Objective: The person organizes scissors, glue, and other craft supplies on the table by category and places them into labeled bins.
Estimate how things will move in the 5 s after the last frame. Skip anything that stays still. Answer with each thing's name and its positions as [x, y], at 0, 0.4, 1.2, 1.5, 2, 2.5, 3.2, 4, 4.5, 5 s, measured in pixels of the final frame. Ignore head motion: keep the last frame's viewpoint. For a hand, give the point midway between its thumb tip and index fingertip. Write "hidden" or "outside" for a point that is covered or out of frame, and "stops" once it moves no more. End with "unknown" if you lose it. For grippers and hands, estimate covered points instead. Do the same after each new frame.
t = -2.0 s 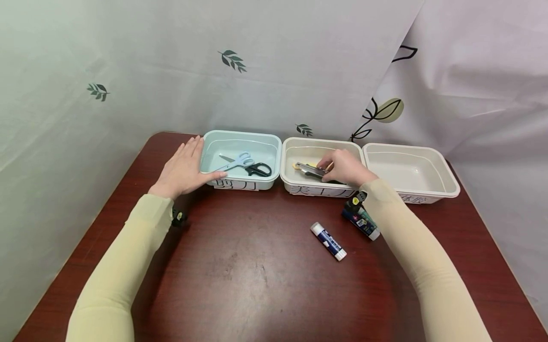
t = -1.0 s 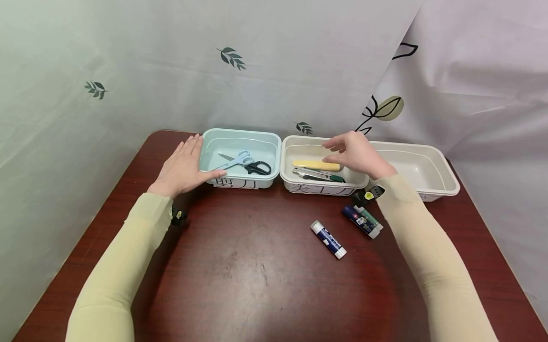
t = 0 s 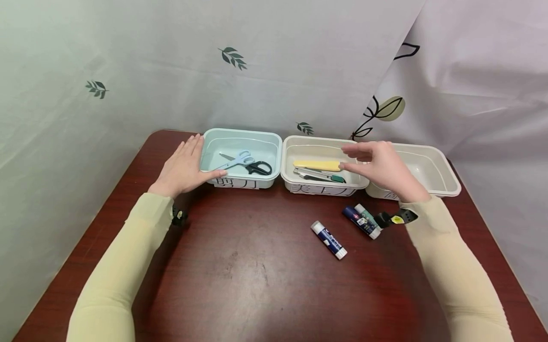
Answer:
dark blue glue stick: [361, 223] [361, 223] [361, 223] [361, 223] [361, 223] [361, 223] [356, 227] [361, 216] [369, 206] [382, 194]
right hand: [339, 158] [348, 164] [361, 179] [358, 191] [353, 208] [351, 216] [348, 221] [354, 210] [362, 200] [376, 186]

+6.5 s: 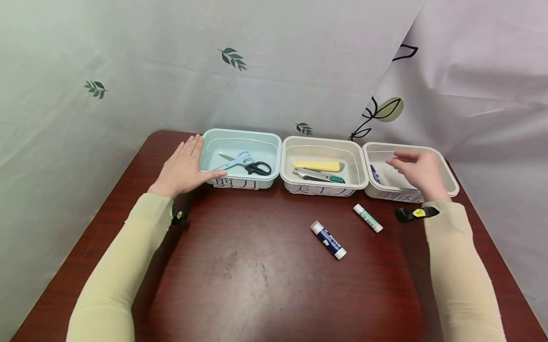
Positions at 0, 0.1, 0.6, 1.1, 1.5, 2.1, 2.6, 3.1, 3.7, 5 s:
right hand: [390, 156] [392, 156] [397, 158] [396, 165] [392, 173] [379, 193] [368, 209] [365, 217] [367, 220] [372, 214]

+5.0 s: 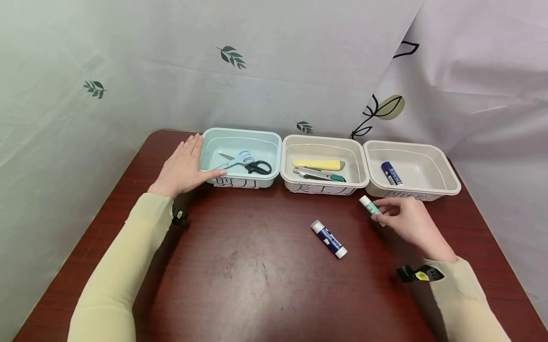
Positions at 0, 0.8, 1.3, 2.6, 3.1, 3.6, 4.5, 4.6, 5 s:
green and white glue stick: [373, 210] [392, 185] [395, 167] [379, 177] stops
right hand: [373, 213] [393, 186] [395, 168] [396, 159] [394, 159] [388, 163] [354, 185] [352, 187] [341, 200]

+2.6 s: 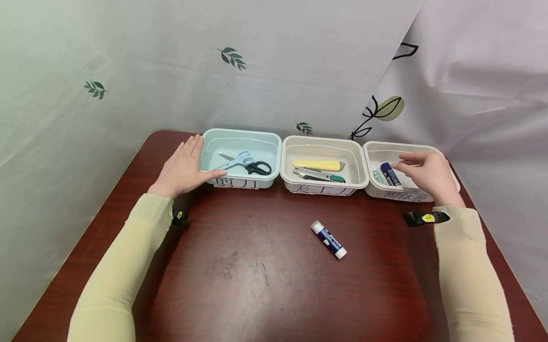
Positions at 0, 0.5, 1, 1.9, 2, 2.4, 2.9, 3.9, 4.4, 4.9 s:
right hand: [395, 160] [394, 160] [388, 164] [354, 186] [351, 188] [341, 200] [335, 216] [331, 230] [328, 233] [322, 239]

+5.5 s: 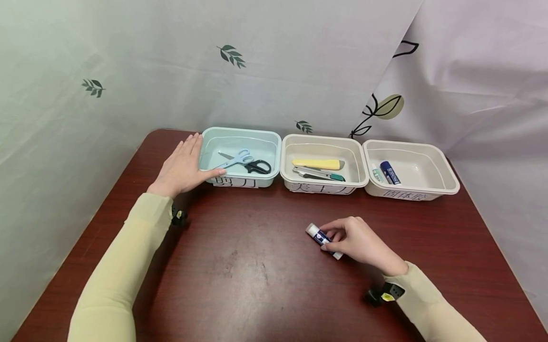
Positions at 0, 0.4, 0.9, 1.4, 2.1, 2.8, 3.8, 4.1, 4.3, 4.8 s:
blue glue stick with white ends: [325, 241] [326, 239] [328, 236] [333, 229] [350, 214] [369, 200] [408, 169] [416, 165] stops

